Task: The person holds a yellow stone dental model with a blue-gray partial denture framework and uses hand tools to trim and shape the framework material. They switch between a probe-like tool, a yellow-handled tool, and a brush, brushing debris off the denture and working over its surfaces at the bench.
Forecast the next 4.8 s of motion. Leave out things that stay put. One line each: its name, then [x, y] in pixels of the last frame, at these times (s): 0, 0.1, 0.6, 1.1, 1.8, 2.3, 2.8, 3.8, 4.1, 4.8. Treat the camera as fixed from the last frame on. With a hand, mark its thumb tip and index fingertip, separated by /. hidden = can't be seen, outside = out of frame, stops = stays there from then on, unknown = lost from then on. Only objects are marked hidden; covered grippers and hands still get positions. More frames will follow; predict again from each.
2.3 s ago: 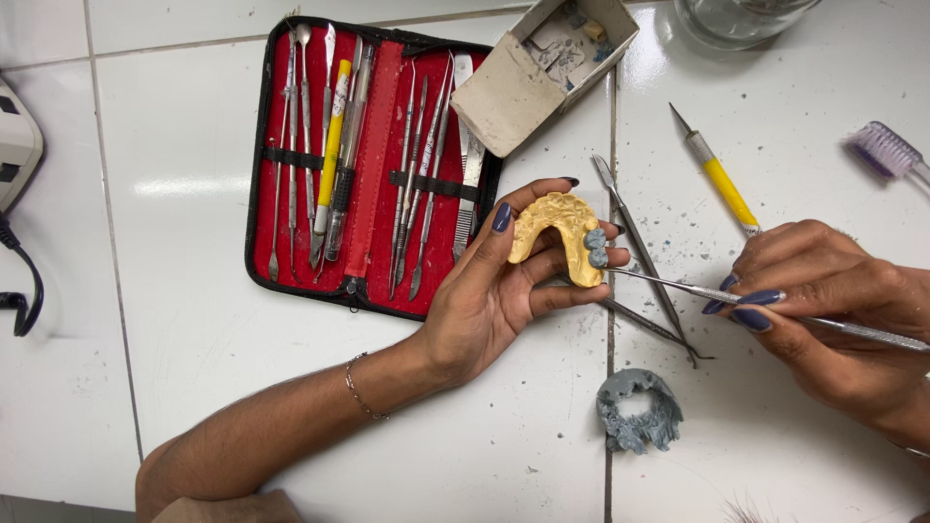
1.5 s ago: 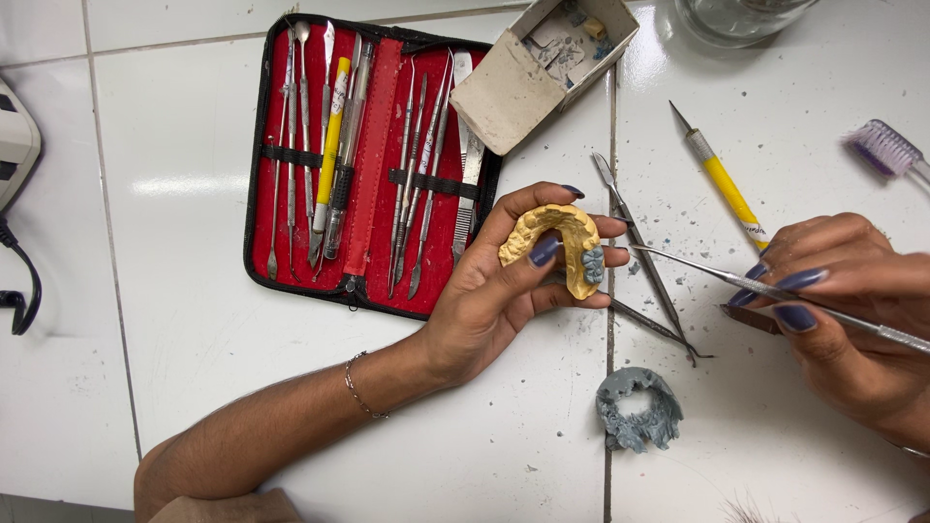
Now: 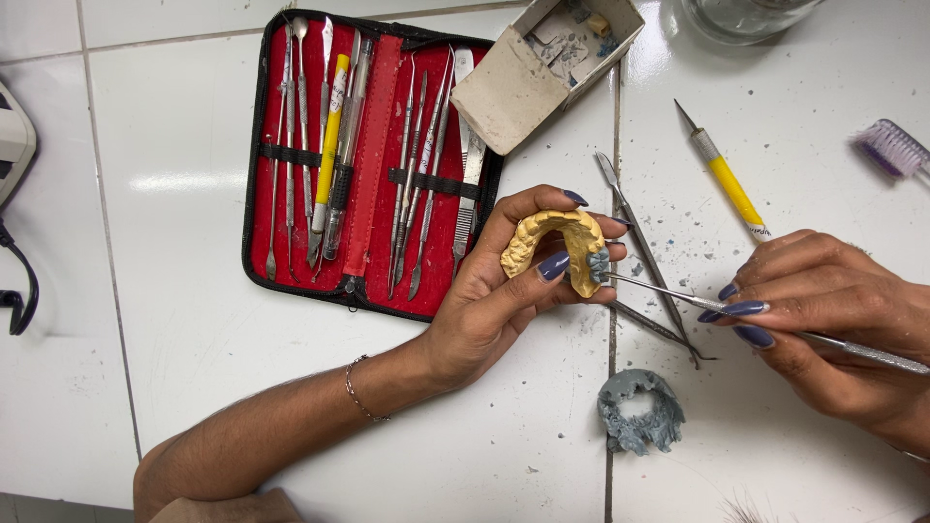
right hand: [749, 341]/[750, 323] [745, 343]/[739, 326] [752, 341]/[752, 321] [745, 337]/[743, 315] [743, 339]/[737, 322] [744, 336]/[745, 317] [753, 332]/[754, 313] [754, 322]/[753, 302] [755, 326]/[757, 303] [750, 340]/[746, 316]

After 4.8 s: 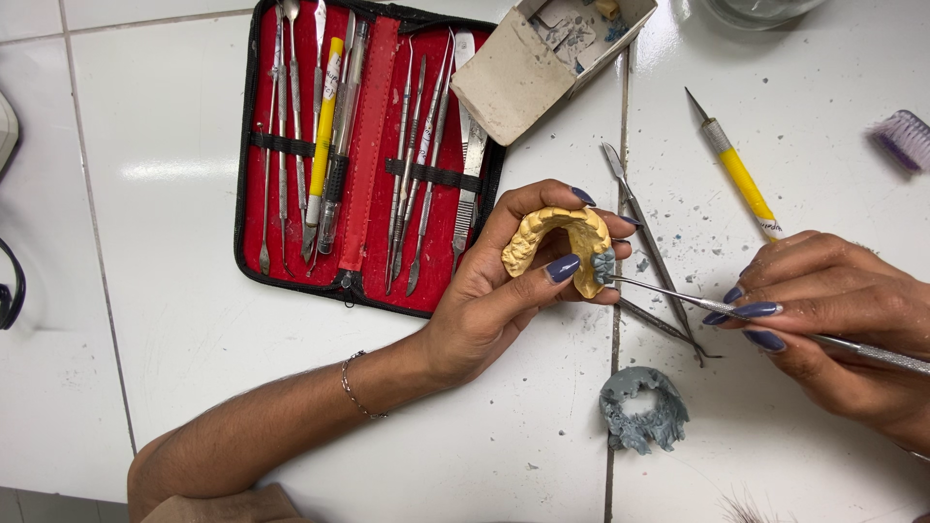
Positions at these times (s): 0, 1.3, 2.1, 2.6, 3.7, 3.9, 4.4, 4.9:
yellow dental model with blue-gray teeth: [567, 243] [582, 259] [611, 273] [613, 271] [614, 279] stops
double-ended metal probe: [786, 327] [703, 261] [742, 155] [716, 165] stops
yellow-handled craft knife: [740, 173] [771, 221] [811, 301] [845, 368] [801, 403] [800, 401] [797, 397] [799, 385]
left hand: [561, 272]/[571, 209] [580, 330]/[578, 195] [602, 347]/[621, 216] [594, 343]/[616, 215] [604, 353]/[600, 245] stops
right hand: [761, 343]/[758, 318] [769, 233]/[796, 182] [831, 163]/[855, 112] [829, 400]/[812, 365] [712, 389]/[703, 357] [708, 390]/[694, 360] [708, 380]/[683, 355] [716, 387]/[717, 353]

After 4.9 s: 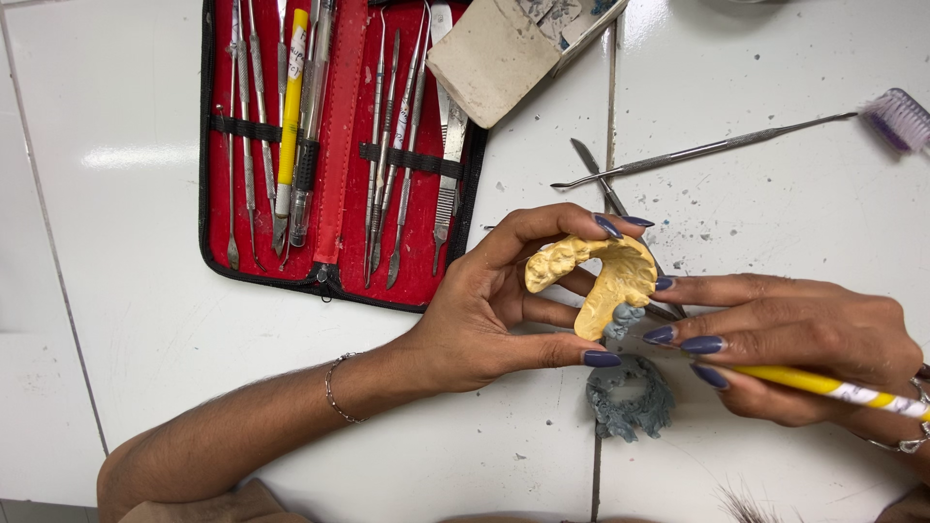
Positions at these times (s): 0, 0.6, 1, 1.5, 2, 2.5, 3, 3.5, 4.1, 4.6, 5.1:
yellow dental model with blue-gray teeth: [603, 275] [602, 272] [602, 268] [605, 262] [605, 262] [590, 269] [582, 277] [584, 277] [588, 293] [587, 302] [586, 303]
yellow-handled craft knife: [792, 378] [787, 368] [786, 362] [834, 330] [855, 287] [850, 294] [822, 291] [847, 317] [823, 362] [806, 390] [805, 382]
left hand: [590, 349]/[589, 234] [593, 352]/[594, 229] [588, 347]/[600, 219] [588, 338]/[600, 209] [589, 336]/[608, 201] [586, 349]/[580, 229] [595, 360]/[592, 236] [602, 346]/[606, 245] [608, 347]/[613, 255] [606, 350]/[609, 270] [609, 351]/[614, 268]
right hand: [704, 377]/[706, 343] [706, 379]/[695, 347] [705, 371]/[695, 341] [797, 328]/[773, 310] [893, 268]/[814, 255] [852, 304]/[788, 269] [731, 299]/[751, 264] [748, 290]/[776, 266] [706, 353]/[746, 323] [677, 362]/[727, 328] [678, 357]/[707, 334]

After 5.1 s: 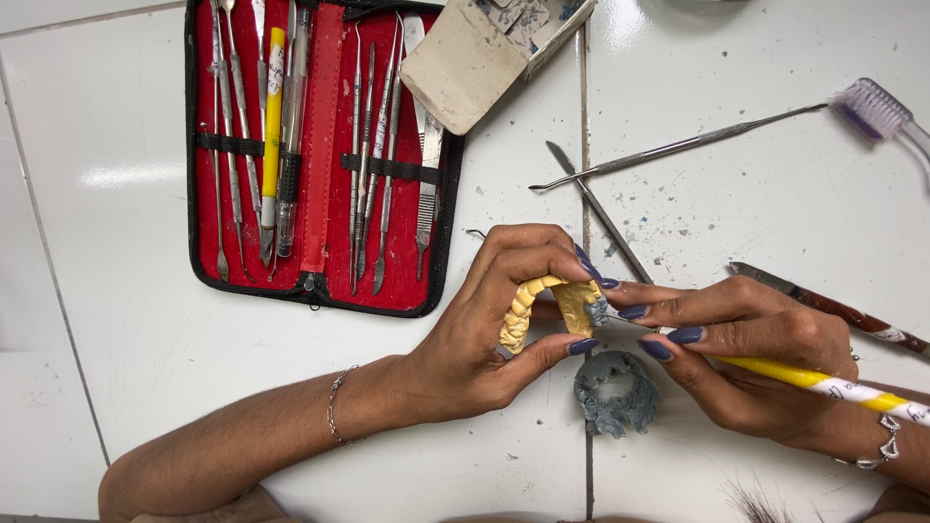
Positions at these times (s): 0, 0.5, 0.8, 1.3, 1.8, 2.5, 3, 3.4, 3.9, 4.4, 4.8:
yellow dental model with blue-gray teeth: [558, 302] [557, 276] [552, 270] [571, 295] [583, 297] [582, 304] [579, 302] [580, 301] [579, 301] [578, 299] [571, 282]
yellow-handled craft knife: [777, 372] [813, 314] [826, 314] [785, 343] [774, 372] [774, 370] [773, 367] [771, 378] [775, 393] [774, 396] [793, 375]
left hand: [583, 348]/[582, 267] [569, 339]/[573, 227] [566, 333]/[572, 217] [568, 373]/[606, 240] [564, 371]/[609, 215] [567, 379]/[611, 218] [566, 373]/[607, 217] [567, 374]/[605, 216] [566, 378]/[606, 216] [567, 375]/[602, 222] [568, 358]/[593, 212]
right hand: [657, 352]/[681, 329] [726, 300]/[784, 266] [749, 319]/[788, 276] [694, 339]/[721, 310] [674, 377]/[665, 366] [677, 379]/[677, 363] [673, 374]/[668, 367] [677, 377]/[695, 359] [682, 394]/[691, 380] [685, 402]/[696, 382] [719, 379]/[730, 352]

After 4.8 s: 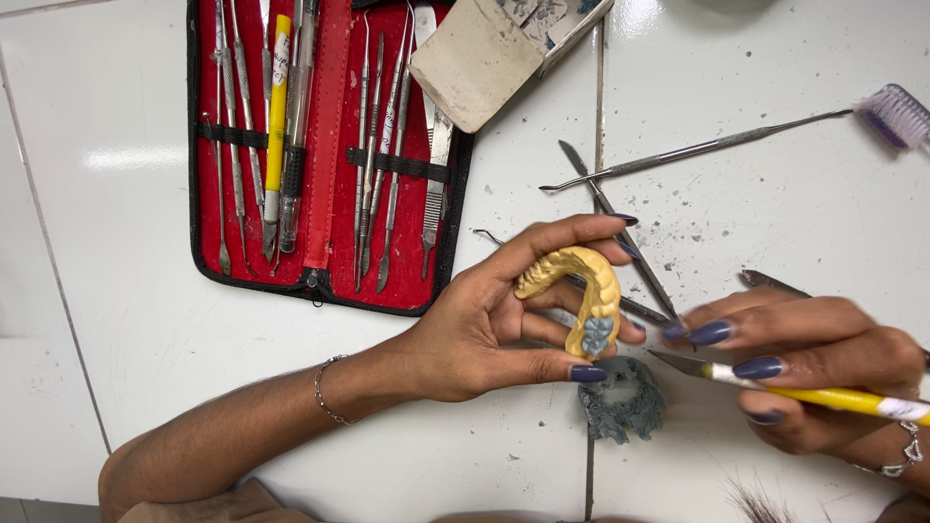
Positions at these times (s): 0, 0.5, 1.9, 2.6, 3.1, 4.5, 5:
yellow dental model with blue-gray teeth: [583, 292] [585, 293] [585, 298] [586, 305] [586, 303] [564, 297] [564, 295]
yellow-handled craft knife: [806, 392] [802, 366] [786, 412] [785, 387] [798, 370] [777, 379] [775, 376]
left hand: [578, 370]/[607, 220] [578, 362]/[595, 229] [576, 364]/[597, 246] [577, 372]/[608, 258] [577, 367]/[607, 248] [584, 349]/[575, 276] [584, 348]/[575, 277]
right hand: [729, 393]/[743, 366] [720, 368]/[765, 331] [673, 399]/[694, 381] [679, 387]/[715, 364] [708, 386]/[719, 368] [666, 376]/[698, 342] [662, 370]/[695, 337]

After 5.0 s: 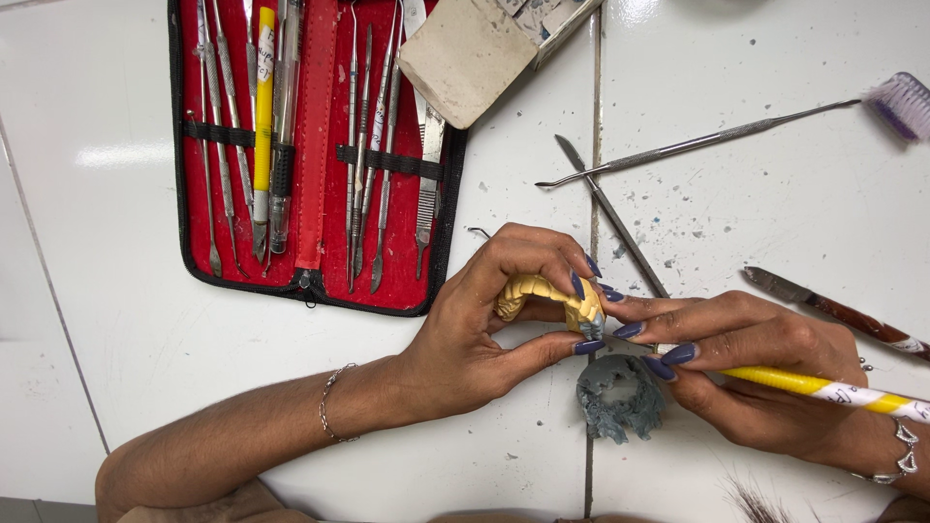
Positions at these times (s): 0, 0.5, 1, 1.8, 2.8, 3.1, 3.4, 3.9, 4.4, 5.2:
yellow dental model with blue-gray teeth: [559, 298] [560, 298] [560, 299] [545, 296] [550, 313] stops
yellow-handled craft knife: [777, 379] [776, 371] [775, 375] [771, 350] [767, 407] [766, 405] [772, 396] [766, 412] [765, 416] [755, 428]
right hand: [661, 371]/[695, 339] [665, 372]/[704, 336] [665, 373]/[696, 338] [684, 342]/[704, 316] [659, 398]/[665, 359] [659, 397]/[670, 355] [674, 386]/[702, 353] [682, 397]/[673, 364] [665, 398]/[677, 362] [675, 419]/[670, 383]

